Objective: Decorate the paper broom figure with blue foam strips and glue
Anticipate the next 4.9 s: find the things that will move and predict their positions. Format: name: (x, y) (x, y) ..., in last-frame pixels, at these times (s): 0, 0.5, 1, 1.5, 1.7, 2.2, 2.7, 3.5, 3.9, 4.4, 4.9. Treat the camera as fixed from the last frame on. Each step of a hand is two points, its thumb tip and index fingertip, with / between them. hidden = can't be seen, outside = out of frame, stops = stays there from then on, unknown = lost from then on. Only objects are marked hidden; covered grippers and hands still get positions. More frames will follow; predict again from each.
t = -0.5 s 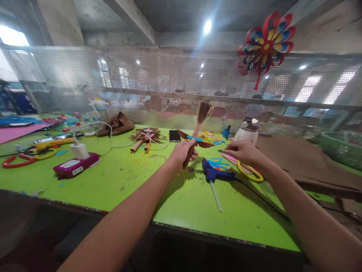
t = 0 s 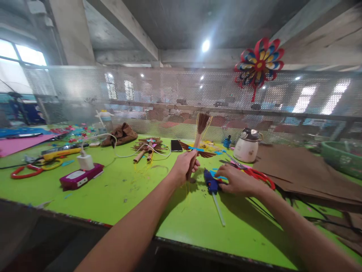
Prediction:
blue hot glue gun: (214, 183) (212, 183) (232, 161) (235, 151) stops
blue foam strip: (196, 149) (195, 147) (196, 154) (205, 176) (209, 185) stops
left hand: (196, 151)/(198, 156) (195, 150)/(196, 155) (195, 153)/(195, 156) (201, 156)/(200, 154) (201, 155)/(200, 155) (204, 154)/(203, 158) stops
right hand: (221, 183)/(215, 178) (223, 189)/(217, 185) (235, 167)/(231, 167) (232, 157)/(227, 161) (231, 156)/(227, 162) (228, 159)/(225, 165) (228, 158)/(226, 166) (228, 159)/(228, 167) (228, 159)/(230, 168) (227, 159)/(232, 169) (228, 159)/(229, 166)

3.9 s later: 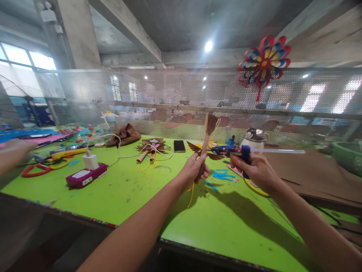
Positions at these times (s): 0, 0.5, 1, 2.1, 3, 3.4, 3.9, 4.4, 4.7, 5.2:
brown paper broom figure: (205, 147) (205, 147) (204, 147) (209, 148) (216, 150) (216, 150) (215, 149) (214, 150) (210, 148) (180, 140)
blue hot glue gun: (237, 152) (237, 152) (237, 152) (241, 151) (245, 152) (244, 152) (244, 151) (243, 152) (248, 149) (239, 152)
left hand: (208, 154)/(208, 157) (209, 155)/(208, 158) (207, 154)/(205, 159) (208, 156)/(208, 160) (213, 159)/(214, 163) (213, 159)/(213, 163) (213, 159)/(214, 162) (213, 159)/(213, 163) (210, 157)/(210, 161) (184, 145)/(184, 148)
right hand: (232, 160)/(234, 169) (231, 159)/(237, 170) (232, 159)/(233, 167) (237, 157)/(235, 166) (242, 159)/(241, 166) (241, 158)/(242, 167) (240, 159)/(239, 165) (240, 159)/(238, 164) (243, 157)/(242, 162) (236, 158)/(236, 160)

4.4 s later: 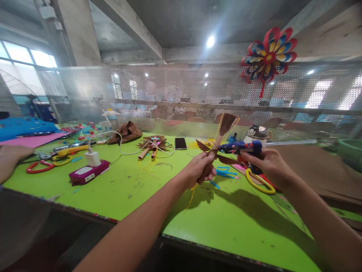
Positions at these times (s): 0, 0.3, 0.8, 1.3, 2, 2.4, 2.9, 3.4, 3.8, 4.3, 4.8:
brown paper broom figure: (216, 147) (211, 146) (181, 137) (185, 136) (190, 136) (191, 137) (192, 136) (196, 140) stops
blue hot glue gun: (245, 149) (251, 146) (241, 149) (236, 161) (242, 165) (240, 164) (253, 167) (261, 170) stops
blue foam strip: (215, 184) (215, 184) (215, 184) (215, 184) (215, 184) (215, 184) (215, 184) (215, 184) (215, 184) (213, 179) (214, 172)
left hand: (215, 156)/(214, 160) (211, 154)/(211, 158) (185, 142)/(186, 145) (188, 142)/(188, 145) (193, 143)/(192, 147) (193, 143)/(193, 147) (194, 143)/(195, 147) (198, 146)/(199, 150) stops
right hand: (242, 157)/(240, 162) (246, 154)/(244, 160) (238, 155)/(238, 157) (242, 161)/(240, 161) (251, 170)/(243, 160) (250, 167)/(244, 162) (266, 170)/(260, 163) (232, 170)/(234, 175) (228, 164)/(227, 166) (218, 182)/(219, 185) (224, 175)/(222, 179)

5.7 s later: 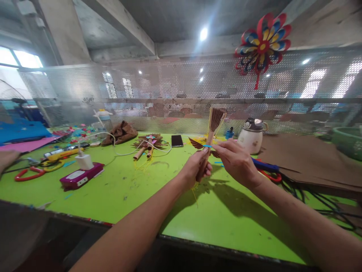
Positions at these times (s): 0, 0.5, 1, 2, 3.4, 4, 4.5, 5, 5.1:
left hand: (207, 149)/(212, 158) (206, 149)/(212, 156) (208, 151)/(213, 157) (208, 150)/(213, 156) (214, 152)/(214, 155) stops
right hand: (218, 152)/(211, 148) (219, 153)/(209, 149) (218, 153)/(209, 149) (219, 153)/(209, 150) (216, 150)/(217, 147) (215, 149)/(222, 146) stops

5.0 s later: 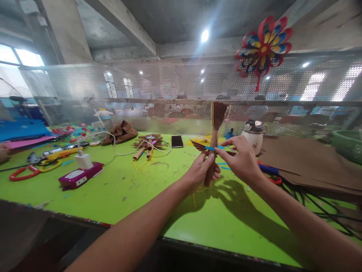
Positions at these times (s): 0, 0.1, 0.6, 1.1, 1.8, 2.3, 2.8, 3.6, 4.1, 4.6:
brown paper broom figure: (214, 143) (214, 143) (211, 143) (209, 143) (200, 140) (203, 142) (199, 138) (194, 136) (195, 135) (189, 138)
blue foam strip: (214, 148) (214, 149) (212, 148) (211, 147) (202, 143) (205, 145) (201, 142) (196, 140) (196, 139) (190, 139)
left hand: (215, 154)/(217, 157) (215, 154)/(217, 157) (212, 153)/(215, 157) (211, 152)/(214, 156) (203, 148)/(205, 153) (206, 150)/(208, 154) (201, 147)/(204, 150) (198, 145)/(200, 149) (201, 146)/(201, 148) (196, 145)/(197, 149)
right hand: (217, 150)/(222, 147) (217, 149)/(222, 147) (222, 146)/(224, 146) (222, 145)/(223, 145) (221, 145)/(222, 142) (217, 152)/(215, 140) (221, 145)/(223, 141) (199, 171)/(203, 181) (200, 171)/(204, 180) (220, 151)/(221, 156)

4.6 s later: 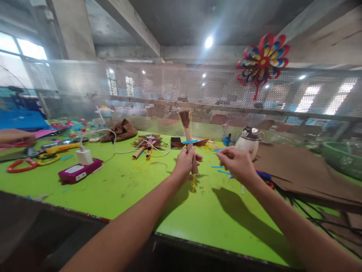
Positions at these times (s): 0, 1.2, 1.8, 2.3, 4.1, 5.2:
brown paper broom figure: (189, 141) (192, 143) (193, 142) (194, 142) (192, 139) (197, 146)
blue foam strip: (190, 142) (193, 144) (194, 143) (194, 144) (193, 142) (198, 148)
left hand: (195, 148)/(196, 152) (196, 151)/(196, 153) (196, 150)/(198, 152) (198, 151)/(197, 154) (193, 145)/(195, 150) (209, 163)/(201, 157)
right hand: (218, 155)/(219, 160) (235, 167)/(233, 168) (229, 167)/(228, 170) (215, 167)/(214, 164) (205, 168)/(204, 163) (213, 164)/(215, 164)

